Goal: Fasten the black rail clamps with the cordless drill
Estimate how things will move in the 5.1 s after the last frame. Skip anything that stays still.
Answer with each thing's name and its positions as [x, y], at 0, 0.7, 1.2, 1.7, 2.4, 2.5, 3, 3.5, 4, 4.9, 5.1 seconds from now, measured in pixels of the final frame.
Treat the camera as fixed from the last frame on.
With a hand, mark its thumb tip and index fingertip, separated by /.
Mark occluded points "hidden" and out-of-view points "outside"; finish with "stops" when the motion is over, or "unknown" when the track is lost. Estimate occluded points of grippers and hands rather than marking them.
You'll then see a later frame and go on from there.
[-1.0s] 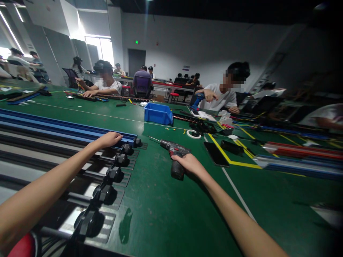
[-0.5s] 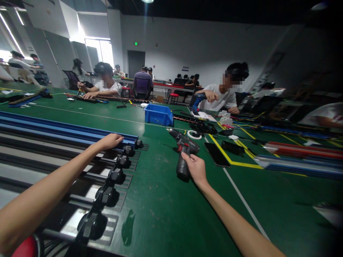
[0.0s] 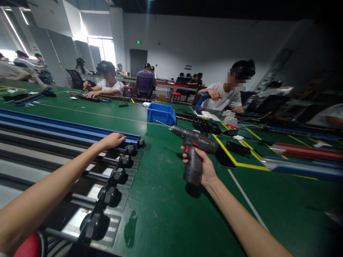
black cordless drill: [194, 148] [181, 144] [178, 148] stops
left hand: [127, 137]/[122, 143] [132, 133]/[129, 137] [143, 139]/[137, 144] stops
right hand: [194, 150]/[188, 146] [183, 138]/[176, 139] [178, 141]/[172, 144] [177, 142]/[172, 145] [176, 143]/[171, 147] [176, 143]/[171, 147] [175, 142]/[171, 146] [175, 142]/[171, 147] stops

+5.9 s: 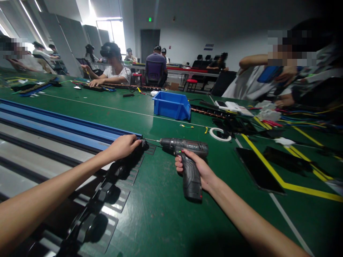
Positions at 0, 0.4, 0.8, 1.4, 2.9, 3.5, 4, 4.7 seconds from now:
black cordless drill: [190, 159] [189, 159] [188, 159] [188, 159] [188, 160] [191, 159] [206, 156] [225, 154]
left hand: [142, 141]/[136, 146] [142, 140]/[136, 145] [142, 140]/[136, 146] [142, 141]/[136, 145] [141, 140]/[136, 145] [142, 140]/[137, 145] [141, 135]/[137, 138] [204, 157]/[200, 153]
right hand: [183, 151]/[179, 157] [183, 151]/[179, 157] [183, 151]/[178, 156] [182, 151]/[178, 157] [182, 150]/[176, 156] [187, 149]/[180, 156] [210, 145]/[201, 148] [230, 145]/[221, 147]

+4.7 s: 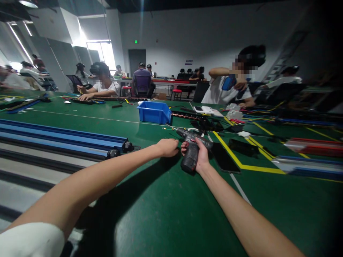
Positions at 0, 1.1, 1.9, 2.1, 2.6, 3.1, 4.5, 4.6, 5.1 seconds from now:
black cordless drill: [192, 146] [172, 155] [166, 159] [166, 159] [167, 159] stops
small screw: hidden hidden [127, 136] [127, 136] [127, 135] [128, 137] [126, 145] stops
left hand: [178, 151]/[176, 148] [128, 133]/[128, 134] [125, 134]/[126, 136] [126, 134]/[126, 136] [126, 134]/[126, 136] [126, 135]/[128, 136] [122, 146]/[126, 140] stops
right hand: [195, 138]/[189, 141] [174, 144]/[166, 148] [167, 149]/[158, 155] [167, 149]/[158, 155] [166, 149]/[159, 155] [166, 149]/[159, 155] [165, 151]/[160, 157] stops

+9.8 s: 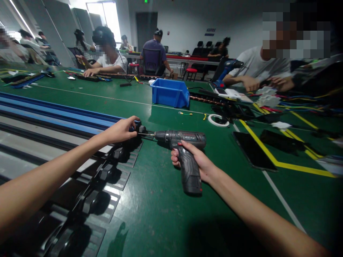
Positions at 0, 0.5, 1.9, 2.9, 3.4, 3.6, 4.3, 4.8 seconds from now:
black cordless drill: [186, 151] [191, 149] [181, 143] stops
long blue rail with black end clamp: [69, 109] [69, 109] [69, 109] [64, 110] [61, 110] [60, 109] [47, 109] [48, 110]
left hand: [136, 133]/[141, 122] [137, 133]/[141, 122] [126, 124]/[122, 131] [126, 124]/[120, 132] [126, 124]/[119, 131] [126, 124]/[118, 132] [120, 123]/[115, 130] [117, 123]/[114, 128]
right hand: [180, 142]/[176, 151] [191, 137]/[184, 144] [180, 143]/[188, 150] [138, 134]/[138, 132] [138, 134]/[138, 132] [138, 134]/[138, 131] [134, 133]/[134, 129] [132, 133]/[133, 127]

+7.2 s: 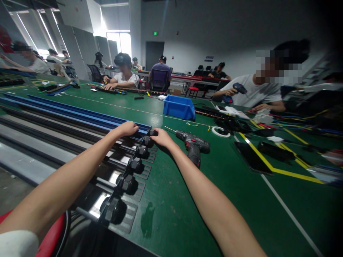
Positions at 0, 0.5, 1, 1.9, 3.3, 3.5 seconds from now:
black rail end clamp: [114, 210] [114, 210] [131, 180] [153, 142] [164, 148] [164, 148]
right hand: [151, 137]/[151, 132] [120, 151]/[111, 140] [83, 243]/[93, 211] [152, 150]/[153, 143] [166, 152]/[162, 141] [165, 152]/[162, 140]

